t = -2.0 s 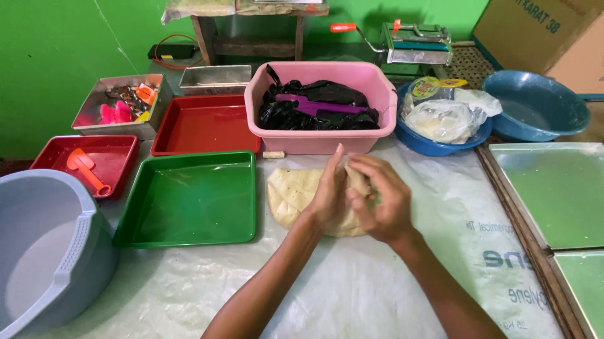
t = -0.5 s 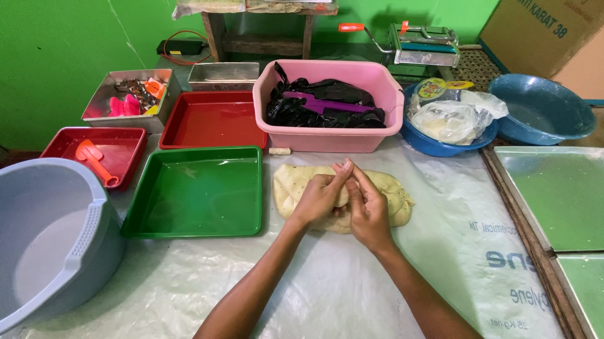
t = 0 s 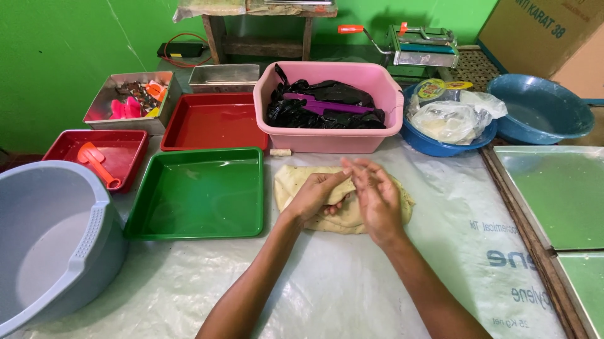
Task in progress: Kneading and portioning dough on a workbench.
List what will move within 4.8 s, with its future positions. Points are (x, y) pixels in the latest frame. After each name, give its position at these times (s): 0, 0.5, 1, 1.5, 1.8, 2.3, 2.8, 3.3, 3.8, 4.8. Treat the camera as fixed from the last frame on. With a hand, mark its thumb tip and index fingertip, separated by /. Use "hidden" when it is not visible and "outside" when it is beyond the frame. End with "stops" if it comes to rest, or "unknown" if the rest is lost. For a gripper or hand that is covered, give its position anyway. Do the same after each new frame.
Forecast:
small dough ball: (340, 191) (332, 192) (330, 195) (329, 191) (329, 190) (327, 195) (339, 184) (366, 181) (338, 171) (343, 188)
left hand: (349, 171)/(346, 195) (341, 176)/(341, 191) (337, 186)/(345, 178) (335, 187)/(345, 174) (341, 187)/(347, 177) (332, 180)/(346, 174) (320, 151)/(339, 166) (344, 167)/(346, 159) (346, 168)/(348, 163) (360, 203)/(349, 196)
right hand: (364, 170)/(355, 159) (350, 188)/(351, 184) (352, 189)/(355, 187) (398, 196)/(393, 193) (394, 201)/(399, 192) (392, 175)/(393, 175) (330, 188)/(330, 167) (378, 152)/(363, 190) (349, 165)/(346, 146) (333, 200)/(328, 165)

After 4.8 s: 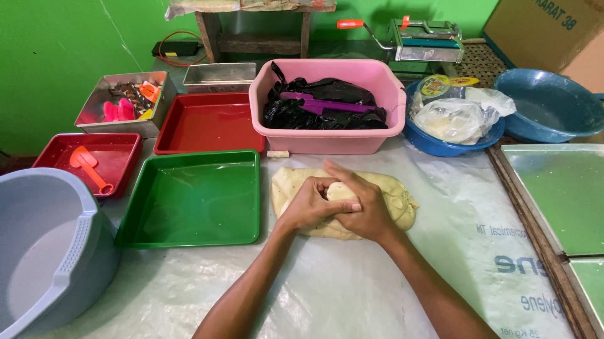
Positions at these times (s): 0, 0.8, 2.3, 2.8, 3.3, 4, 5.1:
left hand: (359, 210)/(348, 202) (346, 197)/(345, 196) (349, 208)/(349, 192) (340, 182)/(343, 186) (344, 188)/(346, 190) (348, 212)/(343, 208) (335, 179)/(337, 164)
right hand: (330, 206)/(324, 170) (334, 204)/(326, 166) (324, 202)/(325, 183) (325, 212)/(323, 181) (327, 202)/(330, 169) (329, 195)/(322, 184) (321, 200)/(331, 177)

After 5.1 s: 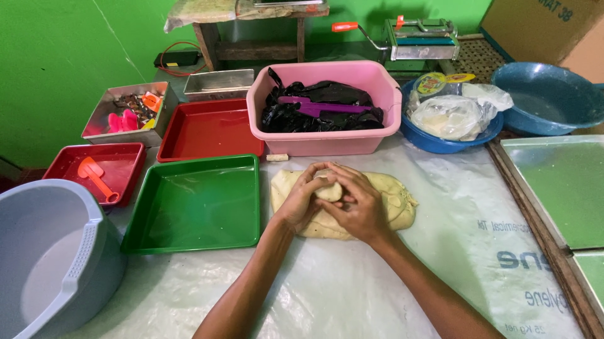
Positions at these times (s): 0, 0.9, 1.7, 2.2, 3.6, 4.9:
small dough ball: (328, 189) (337, 195) (341, 196) (341, 188) (340, 194) (340, 198)
left hand: (333, 178)/(334, 163) (336, 189)/(330, 155) (344, 185)/(339, 157) (347, 199)/(340, 154) (346, 211)/(339, 158) (348, 210)/(339, 157)

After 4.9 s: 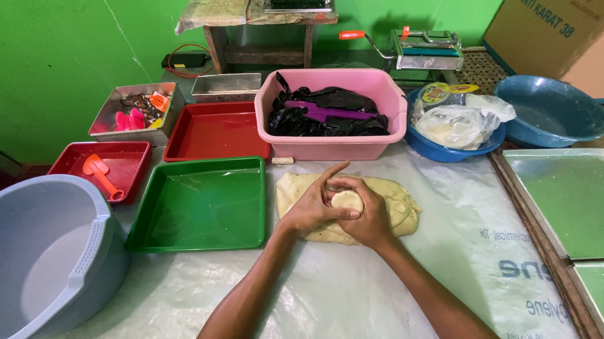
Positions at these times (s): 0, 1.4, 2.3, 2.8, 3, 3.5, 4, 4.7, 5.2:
small dough ball: (346, 202) (343, 193) (333, 192) (334, 197) (335, 198) (332, 192) (336, 193) (343, 190) (351, 202)
left hand: (353, 215)/(345, 162) (350, 207)/(347, 171) (352, 208)/(339, 157) (359, 210)/(347, 159) (360, 209)/(346, 160) (351, 211)/(339, 161) (351, 206)/(338, 157) (346, 183)/(331, 156) (357, 211)/(345, 161)
right hand: (330, 204)/(334, 185) (334, 201)/(337, 180) (339, 200)/(324, 181) (337, 199)/(325, 189) (334, 201)/(327, 190) (336, 201)/(331, 196) (325, 214)/(333, 175) (332, 201)/(346, 180) (337, 201)/(338, 189)

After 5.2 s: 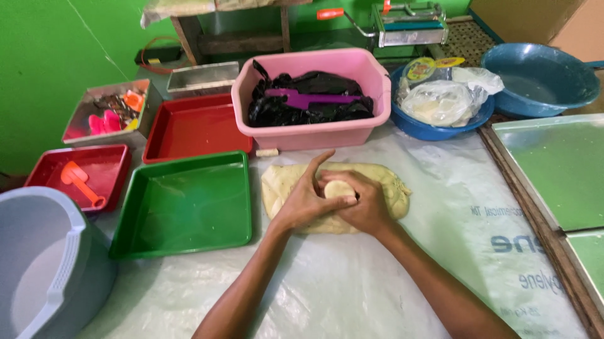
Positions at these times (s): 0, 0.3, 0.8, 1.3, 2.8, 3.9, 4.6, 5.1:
small dough ball: (339, 191) (341, 191) (344, 203) (339, 205) (342, 188) (350, 210) (343, 209) (343, 208)
left hand: (346, 200)/(331, 148) (350, 203)/(326, 151) (333, 193)/(318, 162) (346, 216)/(326, 163) (349, 199)/(339, 178) (351, 219)/(351, 213) (349, 212)/(348, 196) (351, 218)/(345, 196)
right hand: (324, 192)/(323, 179) (326, 195)/(327, 182) (320, 209)/(328, 196) (323, 214)/(324, 200) (338, 201)/(344, 169) (330, 219)/(328, 203) (329, 217)/(328, 205) (333, 217)/(325, 196)

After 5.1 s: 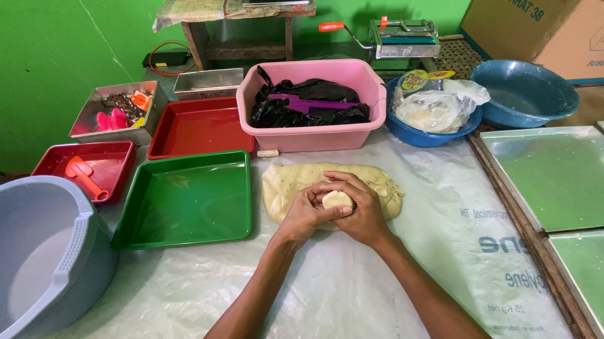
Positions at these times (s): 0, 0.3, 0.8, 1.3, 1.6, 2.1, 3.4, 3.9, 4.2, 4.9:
small dough ball: (337, 202) (340, 203) (333, 198) (324, 201) (323, 205) (325, 203) (323, 199) (321, 194) (326, 202) (341, 207)
left hand: (345, 213)/(340, 192) (339, 202)/(340, 185) (348, 218)/(344, 195) (351, 215)/(341, 201) (347, 218)/(342, 208) (347, 219)/(342, 205) (351, 214)/(341, 202) (344, 204)/(335, 189) (332, 193)/(331, 177) (342, 202)/(326, 171)
right hand: (327, 209)/(320, 188) (322, 206)/(326, 195) (325, 215)/(325, 184) (335, 200)/(317, 190) (323, 206)/(311, 196) (333, 201)/(315, 188) (331, 205)/(316, 186) (324, 219)/(318, 177) (318, 219)/(317, 179) (322, 211)/(319, 198)

